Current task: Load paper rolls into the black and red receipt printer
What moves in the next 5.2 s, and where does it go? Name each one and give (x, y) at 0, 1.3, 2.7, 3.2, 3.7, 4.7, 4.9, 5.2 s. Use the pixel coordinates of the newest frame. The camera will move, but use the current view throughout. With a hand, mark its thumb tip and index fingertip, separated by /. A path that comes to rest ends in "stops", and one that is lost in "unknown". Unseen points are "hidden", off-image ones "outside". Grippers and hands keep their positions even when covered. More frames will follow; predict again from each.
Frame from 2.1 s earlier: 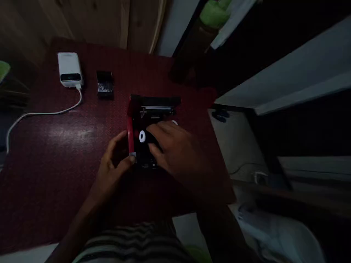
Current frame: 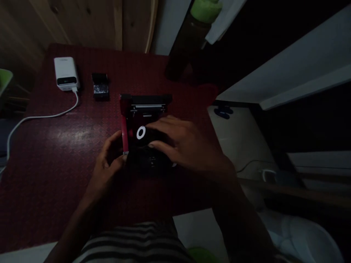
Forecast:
left hand: (130, 151)/(123, 132) (127, 150)/(122, 132) (133, 141)/(124, 126) (129, 150)/(125, 132) stops
right hand: (150, 141)/(141, 135) (144, 141)/(140, 151) (150, 153)/(142, 146) (174, 149)/(171, 142) (172, 150)/(167, 144) (142, 130)/(133, 130) (142, 133)/(133, 132) (149, 139)/(143, 135)

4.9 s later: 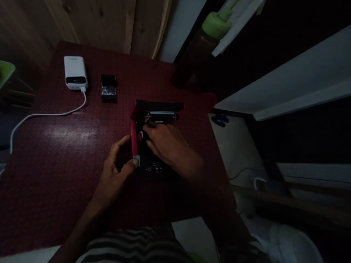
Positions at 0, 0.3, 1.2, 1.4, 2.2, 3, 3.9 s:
black paper roll with white end: (177, 168) (177, 168) (177, 168) (177, 168) (174, 145) (153, 139) (153, 139)
black paper roll with white end: (150, 137) (160, 140) (176, 127) stops
left hand: (138, 154)/(131, 136) (139, 155)/(133, 137) (138, 154)/(131, 135) (136, 155)/(130, 136) (138, 154)/(132, 135) (138, 155)/(132, 137) (131, 110)/(129, 102)
right hand: (150, 138)/(140, 136) (160, 144)/(154, 140) (174, 136)/(176, 125) (182, 154)/(180, 146) (179, 151)/(170, 144) (154, 138)/(144, 139) (153, 144)/(143, 144)

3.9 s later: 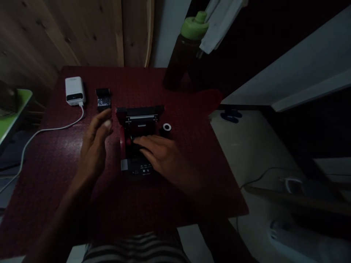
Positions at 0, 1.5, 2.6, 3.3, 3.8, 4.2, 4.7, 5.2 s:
black paper roll with white end: (140, 143) hidden hidden hidden (141, 145) (142, 142) (143, 142) (178, 163)
left hand: (110, 119)/(114, 112) (130, 147)/(124, 132) (125, 159)/(121, 143) stops
right hand: (140, 148)/(130, 148) (147, 159)/(141, 164) (167, 161)/(164, 155) (162, 173)/(160, 159) (168, 167)/(166, 152) (139, 141)/(134, 145) (142, 146)/(133, 143) (175, 166)/(174, 155)

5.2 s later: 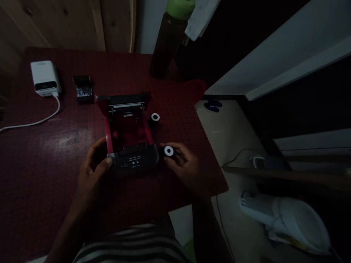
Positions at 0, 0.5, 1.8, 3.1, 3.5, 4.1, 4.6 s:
black paper roll with white end: (155, 120) (155, 120) (133, 133) (128, 134) stops
left hand: (113, 153)/(109, 138) (112, 154)/(108, 140) (114, 153)/(109, 140) (103, 142)/(100, 132) (96, 91)/(109, 106) (119, 140)/(111, 127) (115, 144)/(109, 130)
right hand: (164, 156)/(163, 146) (171, 161)/(164, 146) (136, 137)/(126, 136) (131, 141)/(128, 150) (135, 147)/(127, 151) (140, 151)/(129, 153) (150, 151)/(143, 140)

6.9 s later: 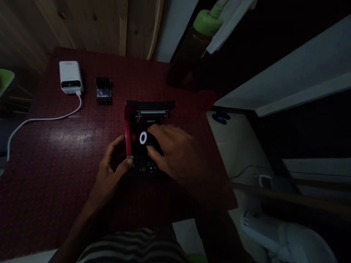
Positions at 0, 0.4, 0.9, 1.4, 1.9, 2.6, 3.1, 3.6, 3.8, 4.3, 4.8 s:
black paper roll with white end: (175, 159) (175, 159) (175, 159) (178, 157) (149, 139) (147, 138) (148, 139) (149, 142) hidden hidden hidden
black paper roll with white end: (151, 138) (187, 118) (173, 125) stops
left hand: (134, 153)/(126, 136) (133, 153)/(126, 136) (134, 151)/(127, 135) (133, 153)/(126, 136) (134, 154)/(127, 136) (134, 154)/(127, 138) (128, 133)/(120, 119) (132, 109)/(131, 111) (133, 137)/(125, 118) (136, 146)/(128, 126) (134, 154)/(127, 136)
right hand: (152, 142)/(145, 138) (183, 120)/(188, 116) (176, 139)/(178, 128) (177, 160)/(175, 151) (152, 140)/(144, 142) (151, 141)/(133, 143) (150, 148)/(149, 153) (157, 157)/(149, 165) (159, 159)/(152, 166) (158, 160)/(151, 165) (173, 162)/(171, 151)

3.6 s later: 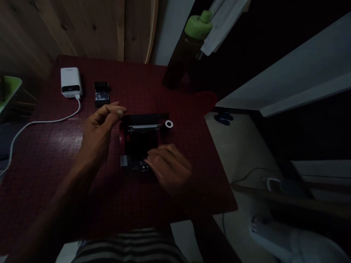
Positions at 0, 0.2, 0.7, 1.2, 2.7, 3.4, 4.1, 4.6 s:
black paper roll with white end: (141, 142) hidden hidden hidden (140, 140) (139, 139) (167, 163) (167, 163)
left hand: (123, 111)/(124, 113) (126, 137)/(120, 120) (129, 146)/(123, 128) (127, 154)/(122, 137) (125, 156)/(120, 137) stops
right hand: (149, 157)/(141, 165) (151, 158)/(144, 165) (149, 159)/(143, 164) (165, 162)/(164, 151) (141, 140)/(133, 141) (141, 146)/(134, 143) (167, 166)/(164, 158) (180, 147)/(177, 139)

